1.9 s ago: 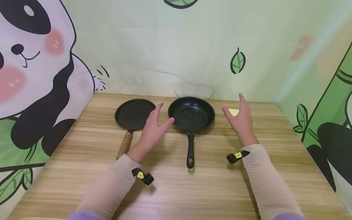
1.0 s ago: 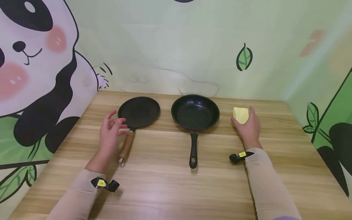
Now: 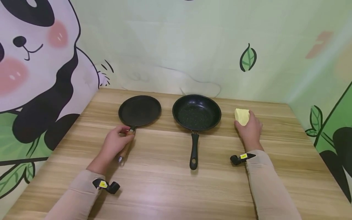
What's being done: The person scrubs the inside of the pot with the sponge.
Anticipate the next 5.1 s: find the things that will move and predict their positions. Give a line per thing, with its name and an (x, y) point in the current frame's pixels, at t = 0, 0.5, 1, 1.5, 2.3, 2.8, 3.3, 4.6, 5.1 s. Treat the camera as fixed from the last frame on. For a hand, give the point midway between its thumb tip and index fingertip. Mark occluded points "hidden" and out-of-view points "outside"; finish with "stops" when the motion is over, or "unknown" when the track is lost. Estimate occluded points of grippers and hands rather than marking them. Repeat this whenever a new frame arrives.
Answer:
yellow sponge: (241, 117) (230, 97) (198, 87) (158, 93) (135, 106) (129, 108) (127, 114) (139, 120) (147, 119)
right hand: (236, 115) (225, 97) (195, 89) (157, 96) (135, 109) (129, 113) (130, 118) (144, 124) (152, 122)

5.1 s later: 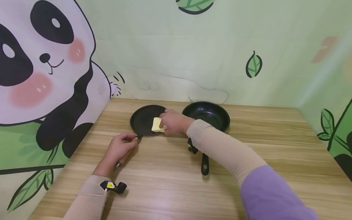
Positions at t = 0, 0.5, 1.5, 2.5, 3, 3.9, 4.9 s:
yellow sponge: (158, 125) (156, 126) (162, 126) (160, 115) (157, 113) (162, 121) (160, 114)
right hand: (162, 128) (157, 128) (164, 123) (161, 114) (158, 113) (163, 119) (163, 116)

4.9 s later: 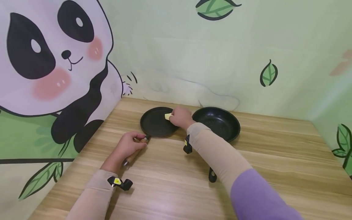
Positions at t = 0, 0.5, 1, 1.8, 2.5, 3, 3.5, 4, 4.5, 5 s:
yellow sponge: (169, 116) (167, 114) (165, 114) (160, 114) (153, 115) (149, 122) (154, 129) (154, 129) (155, 130) (167, 132)
right hand: (172, 118) (167, 115) (165, 115) (160, 114) (155, 114) (151, 121) (155, 127) (155, 126) (156, 127) (167, 127)

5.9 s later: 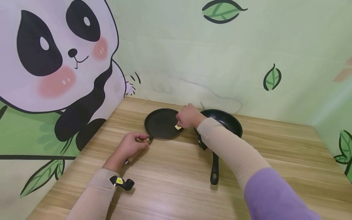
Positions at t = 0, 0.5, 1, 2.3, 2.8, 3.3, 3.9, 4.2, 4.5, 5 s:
yellow sponge: (179, 126) (176, 120) (171, 116) (163, 113) (156, 115) (151, 122) (162, 115) (151, 122) (160, 115) (153, 123)
right hand: (178, 122) (176, 118) (171, 115) (162, 113) (155, 116) (150, 123) (159, 116) (152, 122) (158, 117) (154, 123)

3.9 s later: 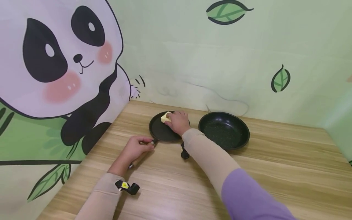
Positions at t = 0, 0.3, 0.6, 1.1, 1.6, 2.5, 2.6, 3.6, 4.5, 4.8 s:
yellow sponge: (166, 118) (155, 125) (165, 118) (158, 126) (157, 127) (160, 128) (168, 122) (173, 121) (163, 126) (170, 120)
right hand: (164, 119) (157, 125) (163, 120) (159, 125) (158, 127) (161, 128) (167, 124) (172, 123) (165, 128) (172, 123)

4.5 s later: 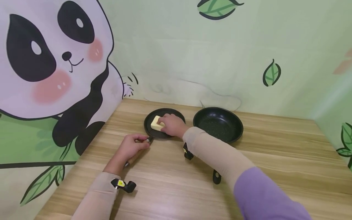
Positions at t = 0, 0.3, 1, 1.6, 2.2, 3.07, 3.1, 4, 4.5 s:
yellow sponge: (157, 123) (165, 118) (159, 123) (152, 121) (153, 127) (165, 125) (166, 125) (163, 117) (157, 117)
right hand: (160, 125) (167, 120) (157, 125) (150, 124) (155, 130) (167, 127) (167, 126) (165, 118) (160, 117)

